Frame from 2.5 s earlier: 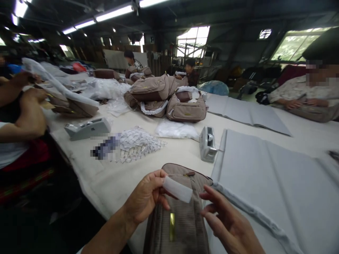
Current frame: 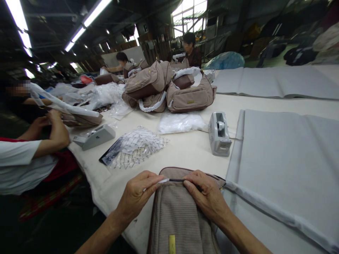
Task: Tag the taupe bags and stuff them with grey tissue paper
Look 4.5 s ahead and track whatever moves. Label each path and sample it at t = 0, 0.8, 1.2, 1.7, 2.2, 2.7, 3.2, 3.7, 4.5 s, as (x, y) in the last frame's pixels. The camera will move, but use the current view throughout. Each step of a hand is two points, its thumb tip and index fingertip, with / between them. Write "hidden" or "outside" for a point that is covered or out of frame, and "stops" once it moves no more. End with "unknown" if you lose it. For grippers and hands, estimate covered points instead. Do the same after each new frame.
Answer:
taupe bag with wrapped strap: (181, 215) (180, 216) (180, 216) (180, 217) (176, 219) (176, 215) stops
small white protective sleeve: (162, 181) (161, 181) (162, 181) (164, 182) (178, 181) (172, 174) (168, 174) (168, 175) (168, 181)
left hand: (158, 184)/(165, 178) (159, 183)/(164, 179) (160, 184)/(166, 180) (163, 184)/(169, 179) (177, 179)/(182, 180) (173, 173)/(174, 177) (172, 173)/(172, 176) (171, 176)/(173, 177) (168, 182)/(175, 182)
right hand: (186, 182)/(182, 186) (184, 181)/(180, 186) (184, 182)/(180, 187) (182, 182)/(178, 187) (184, 182)/(179, 177) (180, 173)/(178, 179) (176, 174)/(177, 180) (176, 176)/(176, 180) (174, 178)/(176, 182)

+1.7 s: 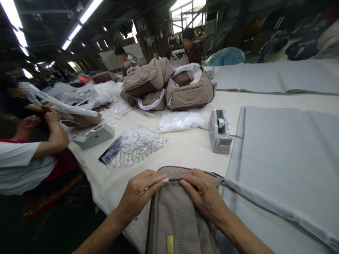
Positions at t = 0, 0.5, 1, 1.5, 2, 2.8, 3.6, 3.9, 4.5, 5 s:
taupe bag with wrapped strap: (180, 215) (176, 217) (175, 214) (173, 211) (173, 210) (174, 212) (182, 204) (183, 194) (183, 194) (169, 218)
small white protective sleeve: (164, 181) (178, 179) (171, 173) (167, 173) (167, 173) (168, 180) (169, 183) (167, 184) (167, 183) (172, 184)
piece of clear tape: hidden hidden hidden hidden hidden hidden hidden (228, 134) (224, 147) (183, 178)
left hand: (163, 183)/(168, 177) (176, 178)/(181, 179) (172, 172)/(173, 176) (171, 171)/(171, 174) (171, 175)/(172, 176) (167, 181)/(175, 180) (172, 182)/(171, 189) (171, 183)/(169, 191) (170, 182)/(169, 188) (167, 188)/(172, 186)
right hand: (181, 181)/(178, 186) (183, 181)/(179, 175) (179, 171)/(178, 178) (175, 172)/(176, 178) (176, 174)/(175, 178) (174, 177)/(176, 181) (189, 167)/(186, 164) (229, 133)/(230, 136) (224, 146)/(231, 149) (186, 179)/(189, 182)

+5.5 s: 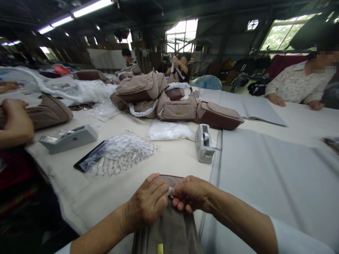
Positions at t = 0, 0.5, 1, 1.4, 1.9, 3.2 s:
taupe bag with wrapped strap: (167, 222) (168, 226) (165, 234) (162, 241) (162, 249) (168, 224)
small white protective sleeve: (170, 191) (170, 191) (168, 194) (161, 197) (163, 193) (162, 192)
left hand: (165, 197)/(167, 200) (164, 195)/(167, 200) (164, 193)/(164, 198) (162, 195)/(159, 202) (165, 193)/(156, 195) (156, 196)/(161, 193)
right hand: (173, 195)/(174, 196) (176, 194)/(178, 181) (166, 202)/(177, 195) (162, 203)/(167, 191) (164, 196)/(162, 184) (160, 198)/(157, 194)

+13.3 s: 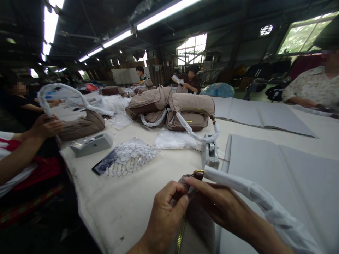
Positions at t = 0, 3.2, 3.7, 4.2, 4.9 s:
taupe bag with wrapped strap: (192, 222) hidden hidden (181, 208) (166, 222)
small white protective sleeve: (188, 193) hidden hidden (176, 200) (173, 195)
piece of clear tape: hidden (221, 155) (214, 155) (216, 189) (173, 196)
right hand: (200, 196)/(187, 181) (224, 158)/(222, 160) (215, 153)/(217, 157) (214, 186)/(218, 193) (170, 195)/(182, 211)

